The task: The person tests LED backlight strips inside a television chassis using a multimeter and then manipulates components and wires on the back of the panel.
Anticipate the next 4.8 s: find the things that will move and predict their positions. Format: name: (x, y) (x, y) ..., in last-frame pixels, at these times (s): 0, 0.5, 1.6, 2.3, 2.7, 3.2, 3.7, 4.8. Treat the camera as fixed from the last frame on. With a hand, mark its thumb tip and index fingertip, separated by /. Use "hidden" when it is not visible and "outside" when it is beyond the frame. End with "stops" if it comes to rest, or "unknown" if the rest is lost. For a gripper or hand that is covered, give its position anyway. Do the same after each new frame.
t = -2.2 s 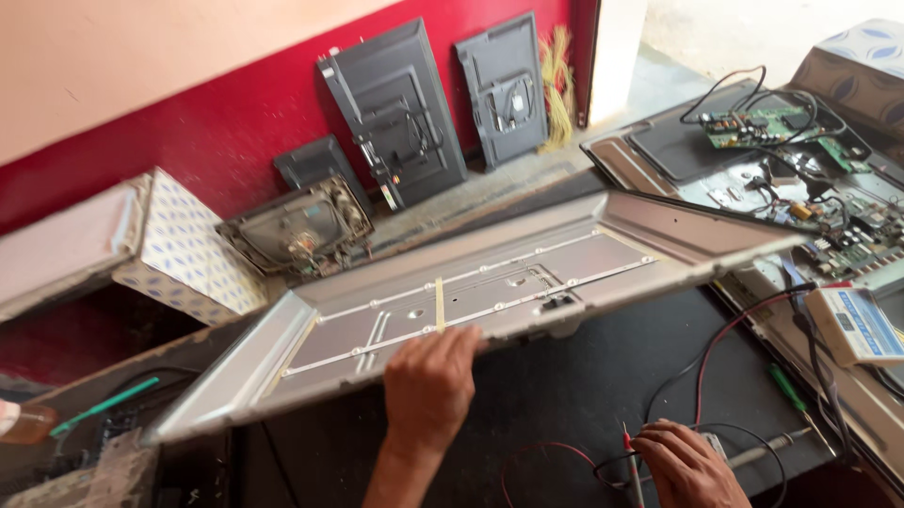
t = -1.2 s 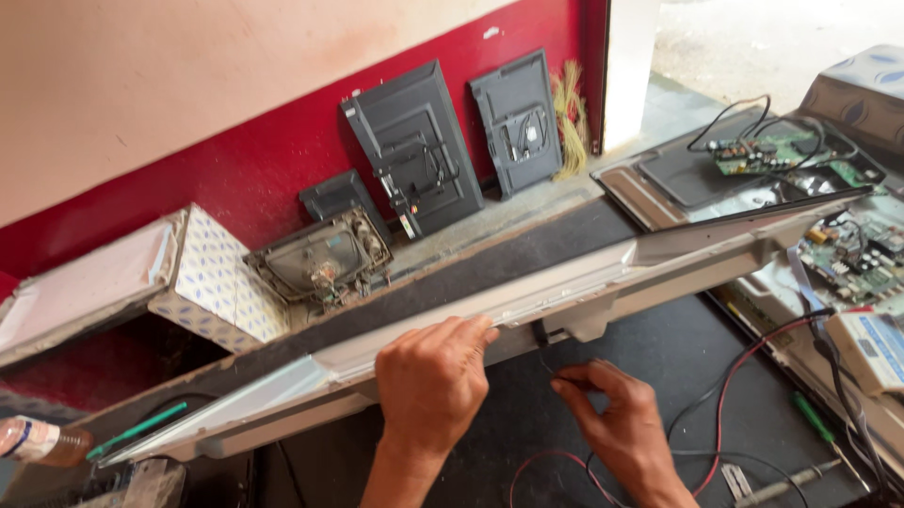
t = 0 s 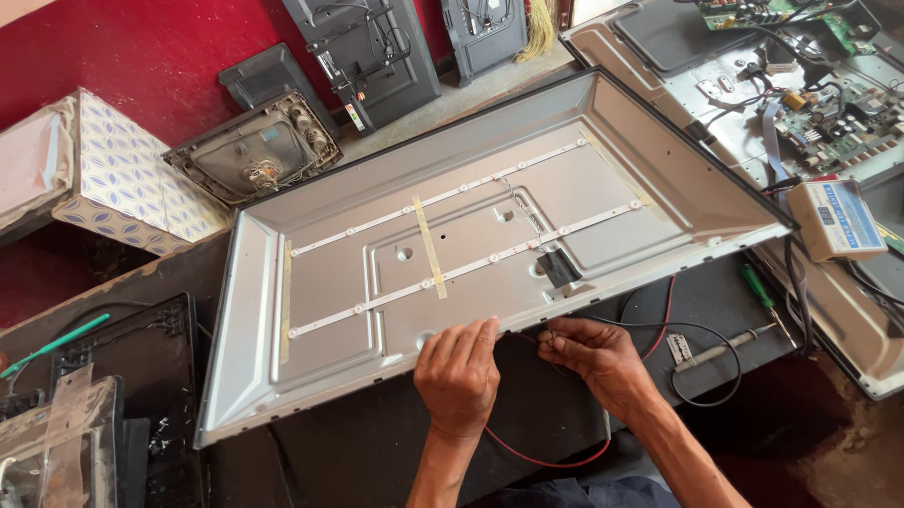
red-tipped test probe with red lead: (607, 421) (607, 421) (607, 421) hidden hidden (590, 356) (567, 372) (580, 338)
thin backlight wire with small connector: (541, 336) (536, 331) (518, 339) (519, 339) (522, 337) (519, 341) (514, 340) (508, 341)
left hand: (490, 329)/(492, 317) (489, 326)/(490, 314) (529, 351)/(521, 340) (527, 346)/(527, 338) (527, 346)/(527, 338) (529, 348)/(529, 339) (529, 346)/(528, 338) (524, 347)/(518, 337)
right hand: (560, 338)/(549, 329) (556, 336)/(545, 324) (537, 338)/(533, 336) (551, 354)/(544, 343) (553, 356)/(547, 344) (632, 387)/(595, 357) (583, 387)/(579, 369) (605, 354)/(600, 340)

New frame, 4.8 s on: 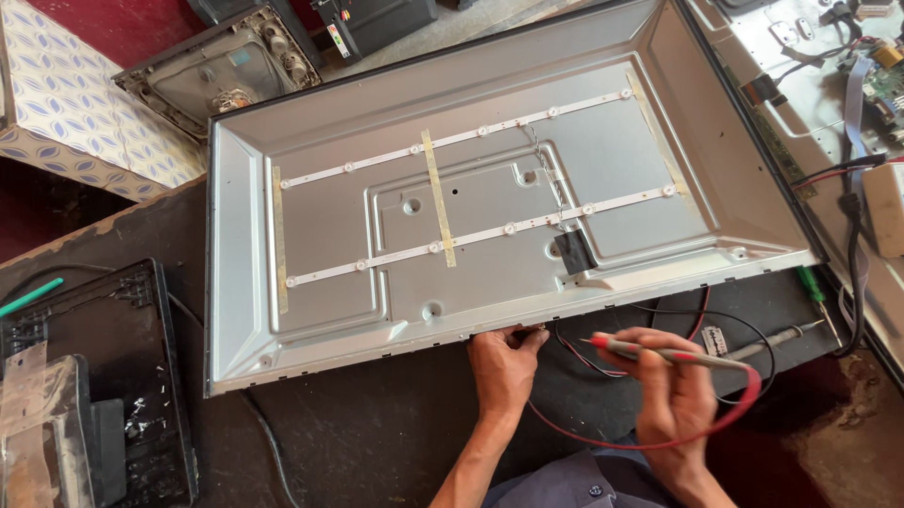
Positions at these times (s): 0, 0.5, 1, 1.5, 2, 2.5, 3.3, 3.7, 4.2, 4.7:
red-tipped test probe with red lead: (650, 353) (615, 335) (606, 332) (616, 323) (639, 325) (624, 325) (619, 326) (613, 328) (608, 324) (621, 338)
left hand: (546, 331)/(539, 319) (544, 327)/(540, 320) (543, 326)/(540, 318) (540, 324)/(536, 320) (565, 317)/(548, 323) (550, 322)/(545, 320) (544, 327)/(541, 321) (539, 327)/(539, 321) (532, 331)/(538, 318) (540, 330)/(541, 323)
right hand: (649, 353)/(644, 336) (597, 338)/(597, 321) (591, 336)/(591, 321) (605, 325)/(602, 314) (633, 325)/(629, 315) (608, 327)/(612, 315) (604, 328)/(608, 316) (595, 332)/(600, 319) (588, 328)/(595, 315) (608, 335)/(599, 327)

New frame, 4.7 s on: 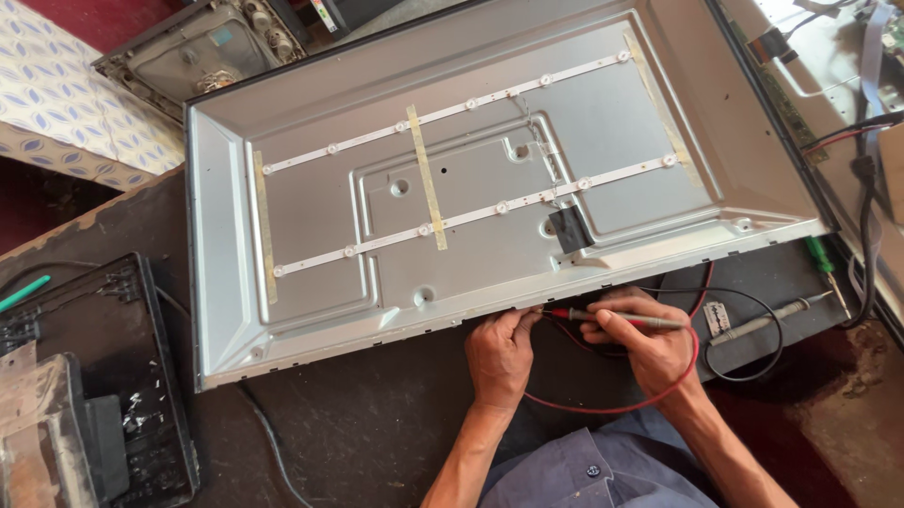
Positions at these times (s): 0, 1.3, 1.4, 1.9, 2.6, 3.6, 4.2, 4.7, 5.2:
red-tipped test probe with red lead: (616, 317) (590, 307) (591, 302) (588, 300) (645, 339) stops
gray test probe with black lead: (763, 322) (763, 322) (763, 322) (763, 322) (763, 322) (758, 298) (752, 352) (601, 326) (605, 318)
right hand: (603, 315)/(594, 307) (590, 340)/(577, 313) (588, 340)/(576, 313) (580, 335)/(573, 313) (673, 371)/(629, 311) (736, 347)/(758, 320) (822, 370)/(799, 355) (600, 338)/(613, 292) (604, 324)/(615, 304)

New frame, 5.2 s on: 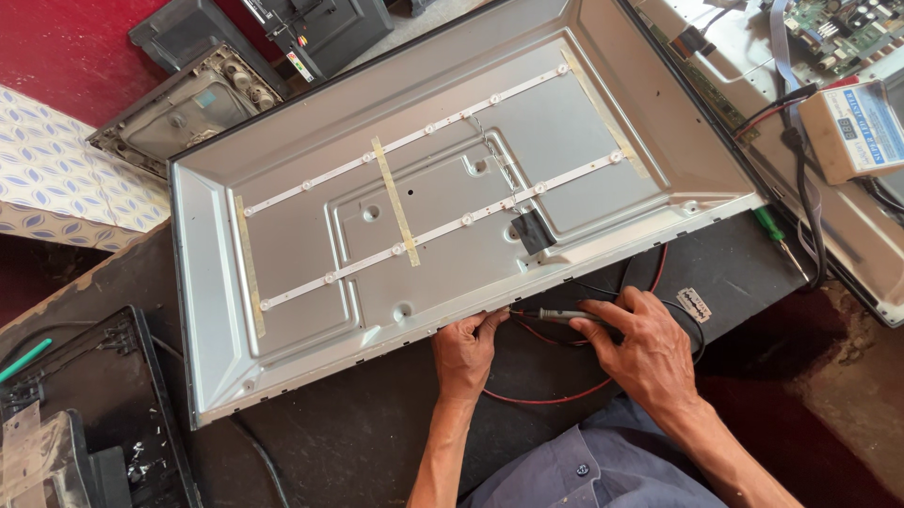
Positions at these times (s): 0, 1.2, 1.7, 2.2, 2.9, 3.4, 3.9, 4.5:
gray test probe with black lead: (576, 317) (571, 315) (571, 315) (569, 311) (567, 311) (567, 310) (566, 310) (557, 308)
right hand: (576, 323)/(586, 303) (572, 322)/(583, 304) (572, 322)/(581, 303) (572, 320)/(579, 300) (571, 320)/(574, 302) (571, 320)/(574, 302) (570, 319)/(572, 299) (570, 318)/(566, 300)

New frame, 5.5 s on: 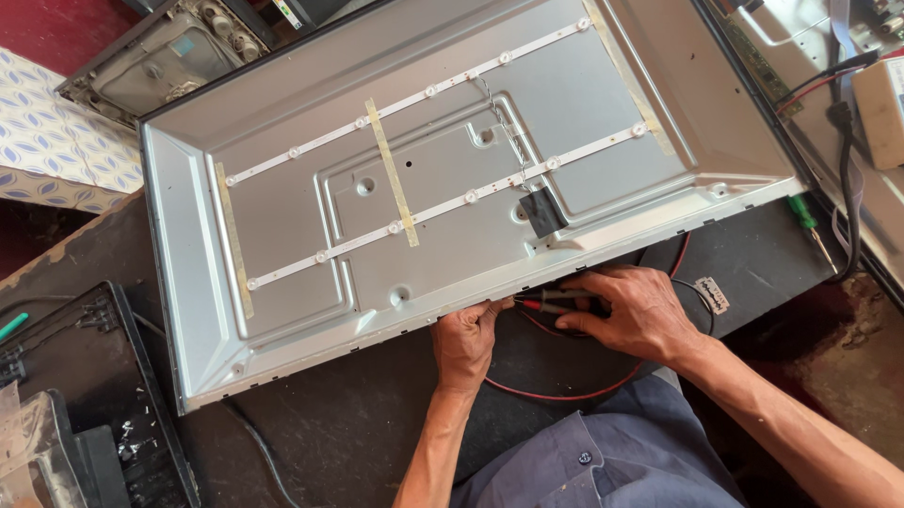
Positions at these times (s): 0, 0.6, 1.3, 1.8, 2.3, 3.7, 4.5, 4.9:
red-tipped test probe with red lead: (548, 306) (543, 307) (540, 308) (543, 307) (544, 308) (561, 304) (573, 301) (576, 298)
gray test probe with black lead: (568, 294) (544, 296) (541, 297) (540, 296) (541, 297) (581, 309) stops
thin backlight wire with small connector: (506, 301) (506, 301) (504, 305) (504, 302) (503, 305) (533, 302) (511, 298) (527, 295)
left hand: (511, 297)/(511, 286) (510, 298)/(510, 288) (509, 301)/(511, 290) (509, 302)/(509, 293) (504, 303)/(503, 295) (535, 304)/(524, 292) (513, 296)/(505, 290) (539, 296)/(520, 286)
right hand: (561, 326)/(568, 286) (556, 323)/(558, 282) (553, 325)/(549, 286) (553, 325)/(550, 289) (552, 325)/(555, 290) (583, 324)/(592, 304) (598, 320)/(592, 296) (601, 320)/(596, 294)

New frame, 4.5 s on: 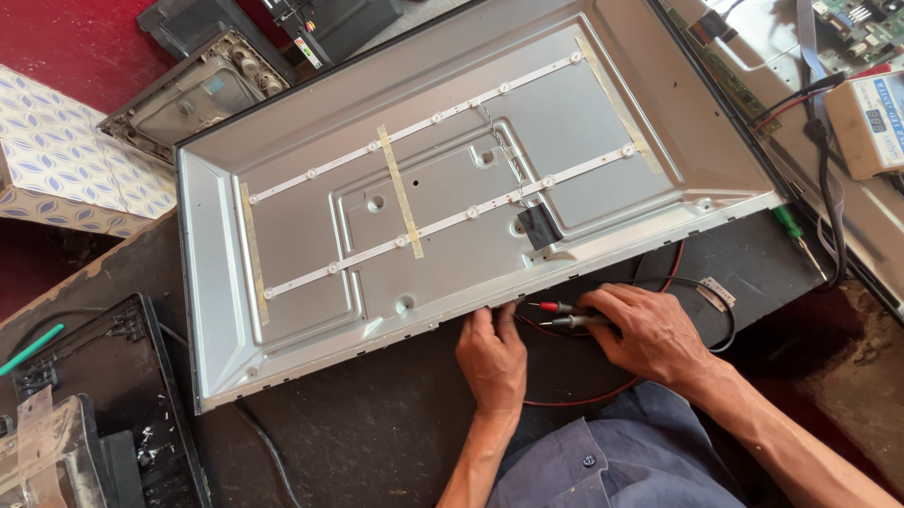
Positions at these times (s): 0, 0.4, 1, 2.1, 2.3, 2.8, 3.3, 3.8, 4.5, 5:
red-tipped test probe with red lead: (568, 309) (570, 306) (575, 306) (583, 316) (579, 312) (547, 309) (544, 303) (542, 304) (541, 305) (550, 300)
gray test probe with black lead: (579, 322) (580, 320) (586, 320) (594, 328) (589, 321) (557, 316) (555, 313) (552, 313) (553, 319) (561, 316)
thin backlight wire with small connector: (508, 306) (524, 303) (518, 302) (528, 292) (521, 294) (511, 310) (508, 304) stops
left hand: (511, 304)/(503, 299) (535, 303)/(517, 295) (519, 308)/(513, 301) (540, 289)/(526, 287) (525, 292)/(520, 288) (503, 307)/(511, 298) (501, 305)/(509, 297) (501, 306)/(509, 298) (496, 308)/(505, 297) (518, 300)/(506, 300)
right hand: (592, 327)/(586, 303) (595, 326)/(589, 301) (598, 327)/(593, 302) (604, 335)/(601, 314) (597, 329)/(596, 309) (580, 315)/(567, 302) (577, 311)/(564, 300) (574, 313)/(562, 300) (572, 314)/(558, 302) (581, 311)/(570, 299)

